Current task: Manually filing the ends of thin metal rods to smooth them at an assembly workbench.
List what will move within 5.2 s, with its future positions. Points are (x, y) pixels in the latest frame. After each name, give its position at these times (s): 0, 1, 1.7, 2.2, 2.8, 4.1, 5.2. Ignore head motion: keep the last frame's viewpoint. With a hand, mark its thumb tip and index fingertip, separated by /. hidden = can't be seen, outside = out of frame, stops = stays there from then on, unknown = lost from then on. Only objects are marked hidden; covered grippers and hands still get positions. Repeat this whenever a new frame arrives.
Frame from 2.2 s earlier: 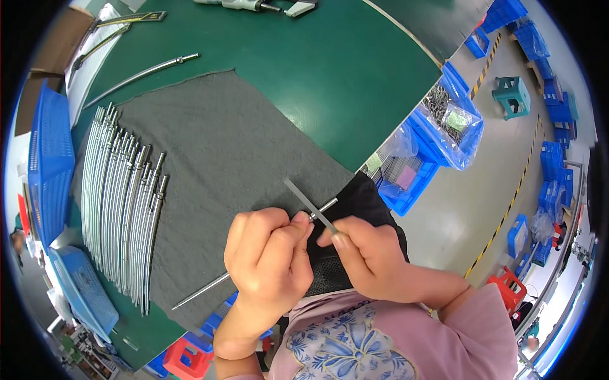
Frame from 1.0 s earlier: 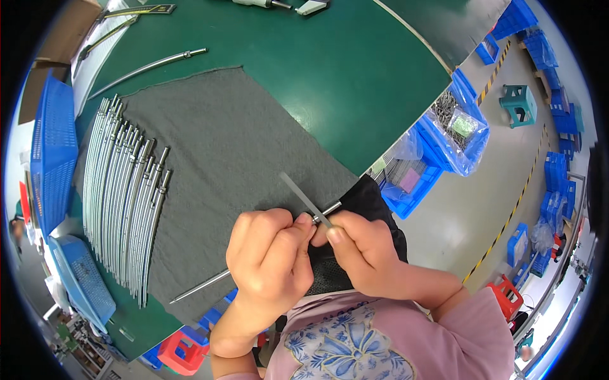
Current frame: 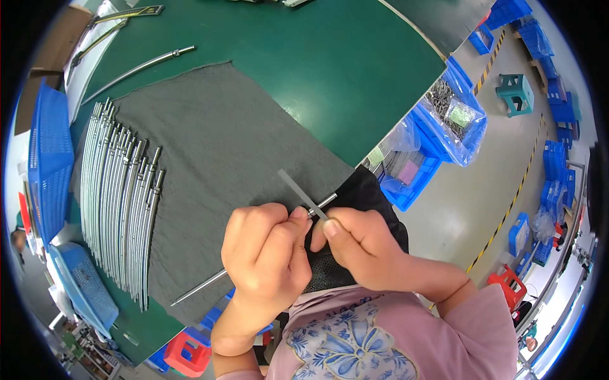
flat metal file: (304, 196) (345, 235) (331, 192) (332, 147) (352, 141) (307, 194) (317, 203)
left hand: (301, 216)/(300, 220) (298, 215)/(296, 220) (300, 218)/(299, 217) (300, 220)/(300, 212) (302, 220)/(300, 214) (299, 215)/(300, 204) (297, 217)/(299, 205)
right hand: (328, 230)/(322, 248) (357, 244)/(350, 257) (346, 225)/(315, 211) (333, 196)/(335, 186) (357, 205)/(356, 183) (328, 225)/(323, 221) (342, 230)/(326, 231)

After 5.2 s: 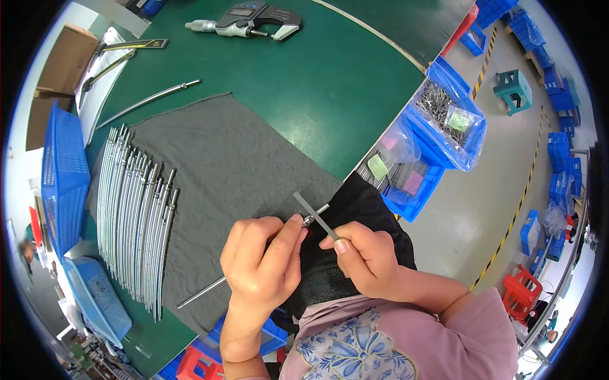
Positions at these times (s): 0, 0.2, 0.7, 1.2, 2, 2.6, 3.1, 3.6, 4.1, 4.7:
flat metal file: (316, 217) (313, 219) (322, 223) (327, 230) (314, 215) (326, 231) (321, 229) (323, 232) (326, 235) (304, 223)
right hand: (340, 241)/(326, 243) (336, 240)/(324, 242) (332, 246)/(326, 247) (330, 241)/(324, 242) (319, 236)/(318, 237) (328, 245)/(327, 246) (331, 242)/(328, 251) (338, 246)/(331, 256) (333, 252)/(331, 256) (317, 245)/(318, 245)

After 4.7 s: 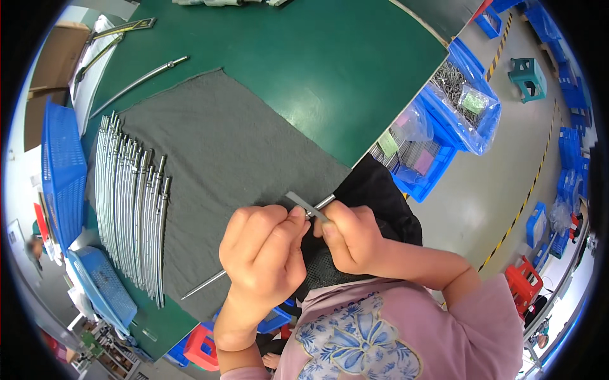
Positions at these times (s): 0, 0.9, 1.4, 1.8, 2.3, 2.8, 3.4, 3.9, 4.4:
flat metal file: (309, 208) (327, 222) (344, 230) (362, 186) (364, 206) (421, 114) (423, 70) (422, 90) (410, 110)
thin metal rod with collar: (261, 249) (261, 251) (260, 249) (261, 247) (253, 293) (168, 179) (255, 151) (180, 144) (149, 90)
left hand: (299, 221)/(299, 218) (299, 221)/(299, 219) (297, 221)/(294, 217) (301, 218)/(296, 215) (316, 250)/(311, 241) (277, 142)/(267, 138) (376, 151)/(364, 134) (290, 114)/(274, 106) (203, 73)/(198, 70)
right hand: (323, 232)/(324, 232) (337, 235)/(334, 241) (356, 242)/(352, 244) (334, 199)/(340, 188) (340, 227)/(345, 215) (404, 138)/(392, 146) (404, 108)/(391, 111) (405, 129)/(397, 135) (397, 147)/(392, 153)

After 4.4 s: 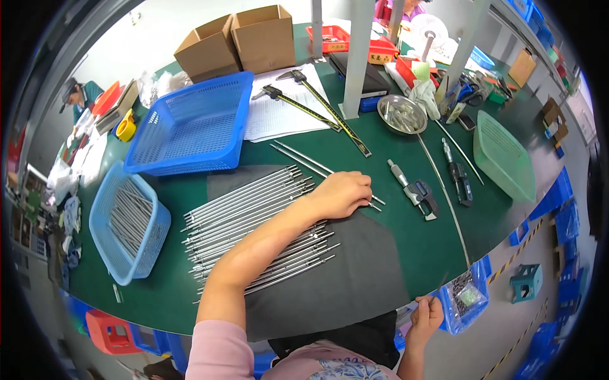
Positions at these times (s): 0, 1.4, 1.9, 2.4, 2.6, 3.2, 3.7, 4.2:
flat metal file: (437, 284) (379, 303) (372, 301) (370, 307) stops
thin metal rod with collar: (326, 178) (339, 182) stops
thin metal rod with collar: (281, 279) (342, 310) (345, 310) (347, 310) stops
left hand: (365, 204)/(364, 200) (358, 308)/(368, 301) (369, 305)/(375, 302) (367, 305)/(373, 302) (366, 306)/(373, 302) (367, 311)/(374, 306) stops
right hand: (422, 299)/(417, 301) (381, 320)/(373, 322) (374, 320)/(367, 322) (369, 321)/(364, 326) (367, 322)/(361, 326) stops

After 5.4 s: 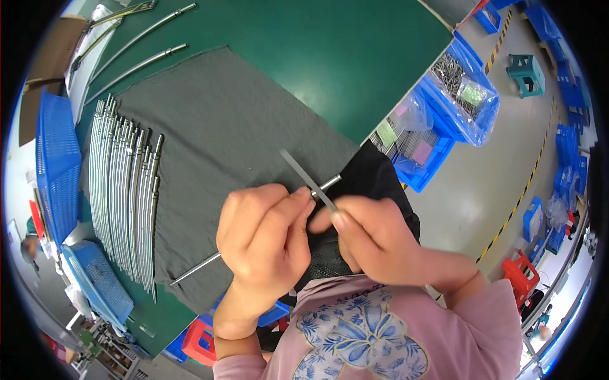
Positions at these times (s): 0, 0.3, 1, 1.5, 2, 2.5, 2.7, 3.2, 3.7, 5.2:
flat metal file: (309, 181) (313, 185) (315, 196) (320, 204) (355, 224) (367, 154) (363, 147) (376, 143) (333, 185) (321, 184)
right hand: (337, 228)/(327, 234) (330, 223)/(320, 230) (331, 222)/(322, 228) (330, 227)/(324, 234) (364, 234)/(355, 237) (382, 191)/(378, 154) (386, 183)/(386, 161) (392, 201)/(378, 175) (371, 229)/(348, 210) (358, 232)/(339, 211)

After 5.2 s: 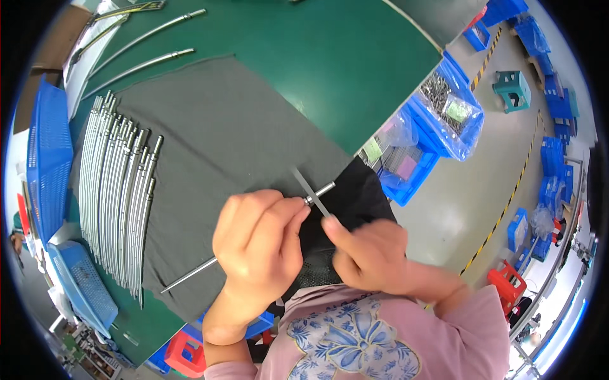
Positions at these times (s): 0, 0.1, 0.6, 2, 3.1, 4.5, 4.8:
flat metal file: (312, 194) (305, 184) (297, 178) (292, 175) (344, 188) (342, 136) (340, 135)
left hand: (298, 209)/(298, 205) (294, 208)/(295, 205) (292, 206)/(293, 204) (294, 207)/(294, 203) (295, 210)/(285, 210) (305, 207)/(299, 206) (308, 214)/(301, 209)
right hand: (347, 241)/(329, 220) (341, 233)/(317, 212) (348, 240)/(322, 216) (341, 237)/(321, 214) (363, 221)/(354, 205) (362, 193)/(341, 167) (359, 190)/(352, 158)

